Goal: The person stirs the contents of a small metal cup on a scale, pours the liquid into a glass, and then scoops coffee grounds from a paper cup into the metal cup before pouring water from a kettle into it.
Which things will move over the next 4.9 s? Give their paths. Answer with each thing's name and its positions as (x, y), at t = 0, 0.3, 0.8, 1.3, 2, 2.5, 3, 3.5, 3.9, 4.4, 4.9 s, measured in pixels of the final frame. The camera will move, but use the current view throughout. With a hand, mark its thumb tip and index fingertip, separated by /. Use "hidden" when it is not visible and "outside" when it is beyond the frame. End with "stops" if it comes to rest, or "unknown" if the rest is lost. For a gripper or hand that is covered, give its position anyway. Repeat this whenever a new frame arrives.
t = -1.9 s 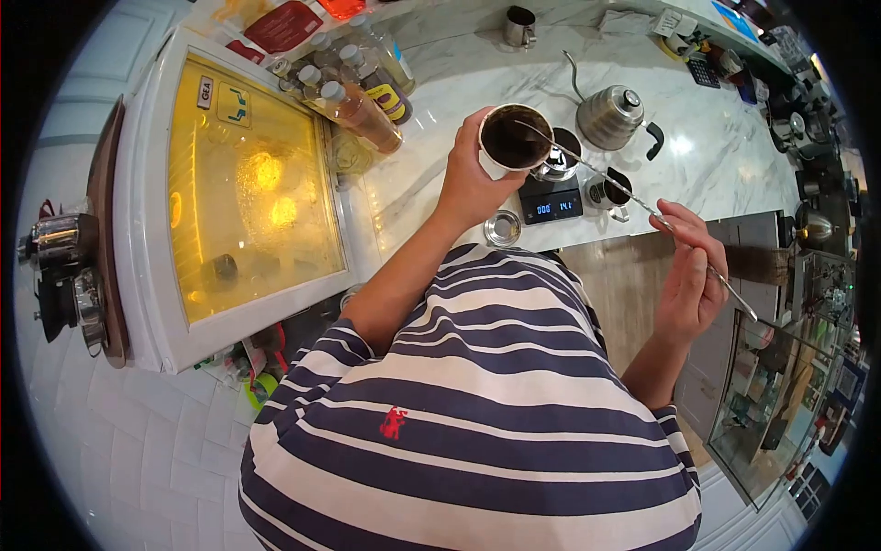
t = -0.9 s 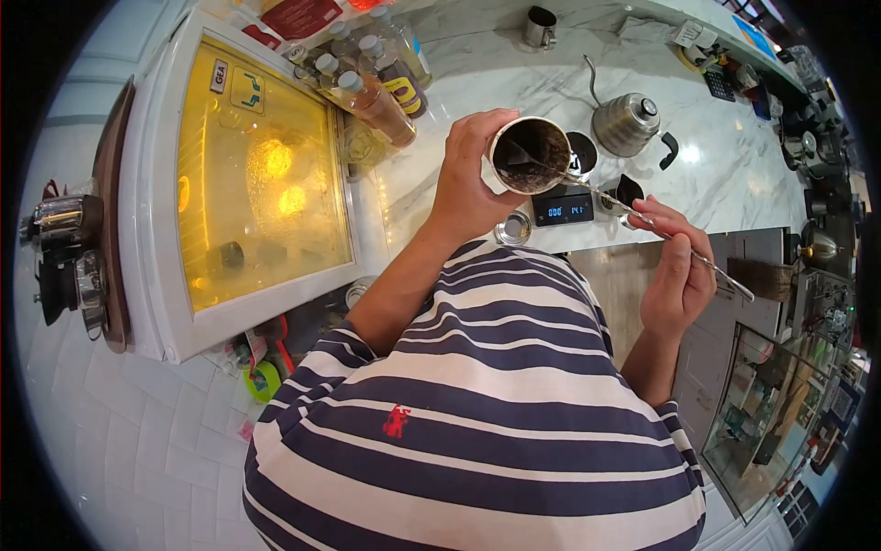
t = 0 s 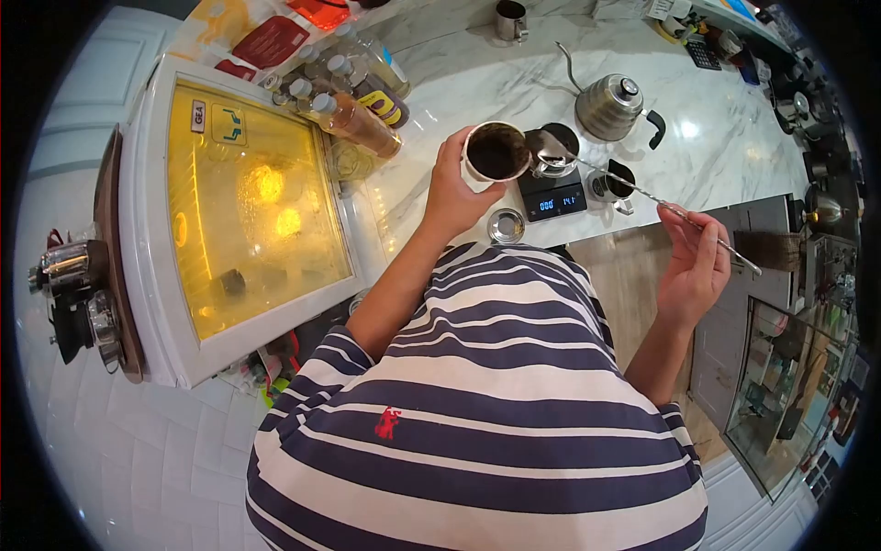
paper cup of coffee grounds: (494, 154) (490, 161) (485, 159) (482, 160) (484, 172) (514, 186) (526, 196) (527, 218) (533, 200) (579, 165) (580, 153)
long metal bar spoon: (641, 191) (641, 188) (632, 187) (582, 209) (575, 219) (609, 205) (674, 152) (654, 140) (689, 132) (705, 164) (708, 156)
left hand: (503, 181)/(473, 128) (500, 184)/(471, 138) (495, 184)/(462, 137) (499, 179)/(460, 132) (501, 188)/(458, 141) (518, 212)/(489, 161) (546, 213)/(504, 181) (550, 227)/(501, 210) (556, 212)/(505, 191) (588, 183)/(548, 148) (587, 168)/(552, 141)
right hand: (711, 228)/(688, 211) (675, 211)/(657, 196) (661, 206)/(649, 194) (628, 231)/(605, 217) (613, 232)/(590, 221) (672, 209)/(649, 204) (720, 159)/(702, 155) (682, 141)/(660, 137) (744, 127)/(719, 123) (737, 160)/(712, 160) (739, 152)/(713, 150)

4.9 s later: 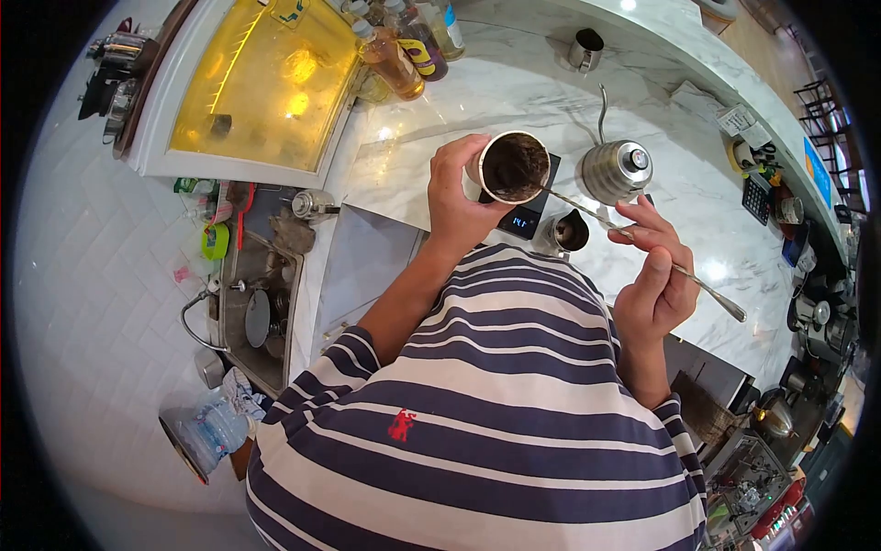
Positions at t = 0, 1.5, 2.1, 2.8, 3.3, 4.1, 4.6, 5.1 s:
paper cup of coffee grounds: (512, 168) (445, 137) (449, 145) (504, 157) (517, 160) stops
long metal bar spoon: (619, 230) (650, 209) (609, 197) (608, 217) (611, 221) (620, 225) (620, 221) (621, 217)
left hand: (519, 188)/(483, 140) (472, 155)/(423, 128) (472, 164)/(425, 135) (510, 181)/(481, 123) (520, 184)/(492, 126) (531, 188)/(502, 131) stops
right hand: (661, 248)/(633, 231) (705, 239)/(681, 220) (640, 215)/(622, 202) (644, 242)/(630, 220) (633, 234)/(621, 223) (642, 238)/(624, 225) (646, 233)/(626, 219) (654, 233)/(633, 216)

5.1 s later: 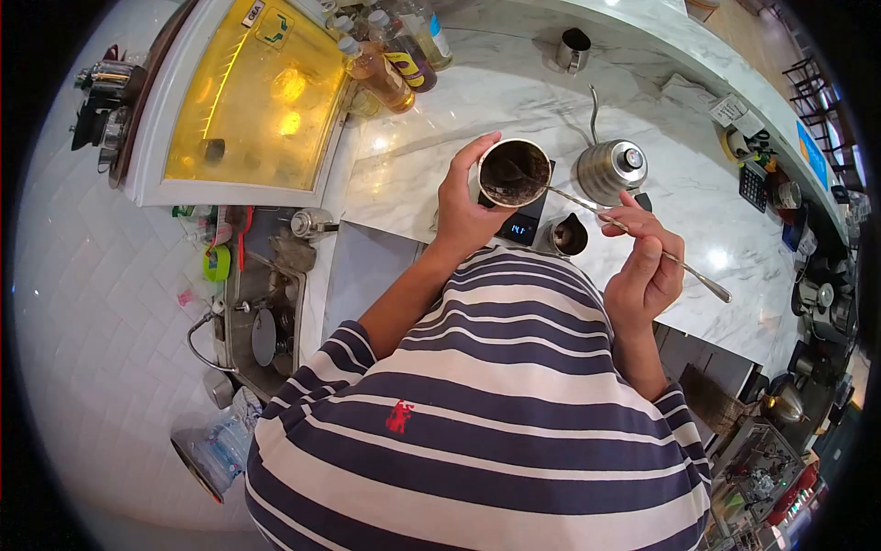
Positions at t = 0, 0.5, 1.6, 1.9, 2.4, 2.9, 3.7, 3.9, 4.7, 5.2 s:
paper cup of coffee grounds: (513, 174) (511, 175) (448, 164) (451, 161) (452, 161) (467, 116) (488, 93) stops
long metal bar spoon: (617, 225) (614, 225) (622, 195) (606, 197) (632, 198) (611, 98) (508, 44) stops
left hand: (522, 196)/(488, 142) (522, 197)/(486, 142) (470, 183)/(426, 152) (476, 181)/(431, 150) (474, 182)/(429, 146) (480, 146)/(449, 90) (497, 109)/(474, 82) (499, 101)/(473, 75) (454, 180)/(422, 155) (456, 217)/(430, 191)
right hand: (650, 239)/(628, 222) (653, 238)/(630, 224) (667, 213)/(650, 201) (635, 209)/(618, 198) (674, 214)/(653, 202) (705, 114)/(678, 104) (508, 25)/(511, 34) (505, 25)/(509, 34) (527, 44)/(534, 45) (571, 156)/(567, 149)

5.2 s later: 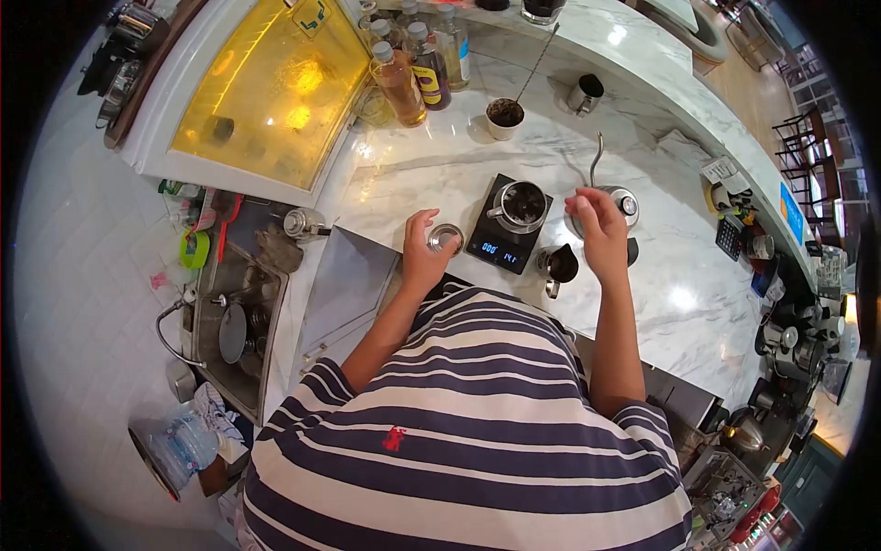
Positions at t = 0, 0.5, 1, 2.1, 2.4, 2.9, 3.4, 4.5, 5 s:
steel gooseneck kettle: (615, 211) (615, 211) (605, 215) (643, 305) (599, 331) (547, 327) (532, 326) (525, 328) (524, 327)
left hand: (458, 240)/(436, 211) (432, 247)/(420, 219) (455, 244)/(445, 218) (424, 214)/(418, 193) stops
right hand: (580, 199)/(575, 191) (622, 234)/(634, 233) (621, 231)/(616, 249) (677, 340)/(662, 354) (634, 369)/(620, 383) (582, 361)/(570, 382) (568, 359)/(554, 387) (564, 356)/(551, 393) (560, 353)/(549, 387)

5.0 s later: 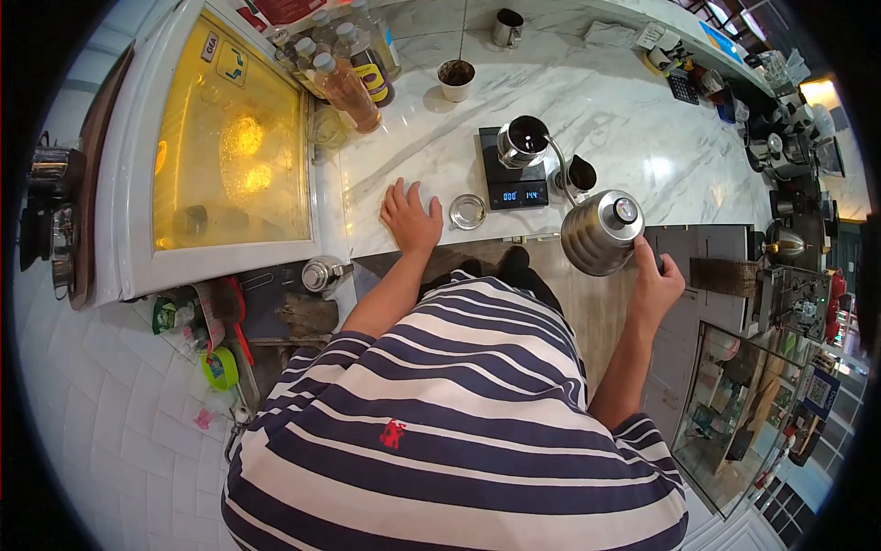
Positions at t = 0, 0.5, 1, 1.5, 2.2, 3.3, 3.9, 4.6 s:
right hand: (642, 236)/(648, 270) (641, 239)/(645, 275) (639, 236)/(642, 274) (641, 232)/(645, 269) (644, 228)/(642, 253) (640, 223)/(640, 254) (631, 242)/(630, 271) (632, 253)/(629, 282)

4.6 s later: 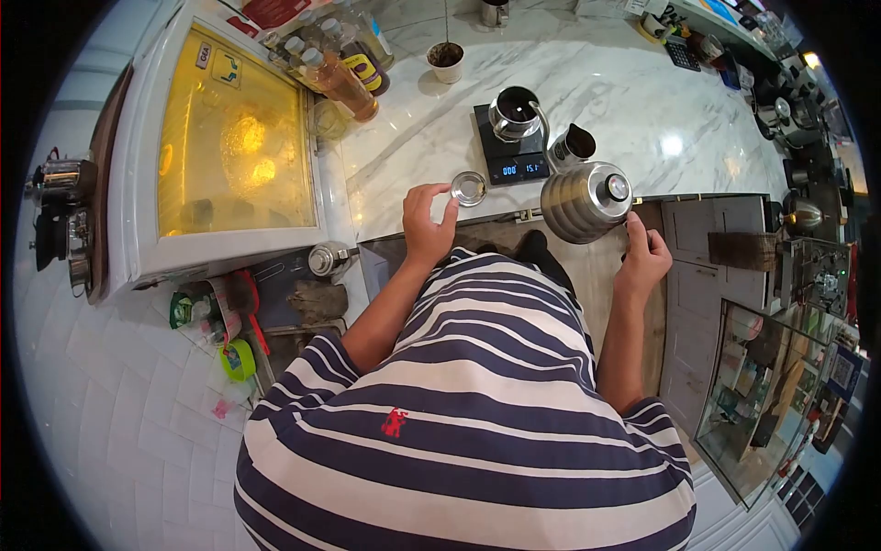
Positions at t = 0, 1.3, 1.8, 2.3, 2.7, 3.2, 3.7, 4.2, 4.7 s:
steel gooseneck kettle: (586, 201) (432, 194) (400, 183) stops
left hand: (453, 201)/(448, 188) (392, 213)/(381, 201) (378, 189)/(372, 176) (379, 189)/(373, 174) (377, 189)/(372, 175) (386, 171)/(375, 172) (392, 167)/(383, 160) (392, 173)/(394, 155) (387, 177)/(399, 155)
right hand: (634, 216)/(634, 246) (465, 190)/(479, 215) (427, 176)/(443, 202) (423, 176)/(438, 200) (400, 189)/(426, 207) (396, 193)/(431, 199) (400, 199)/(420, 196) (403, 199)/(421, 198) (401, 195)/(424, 204)

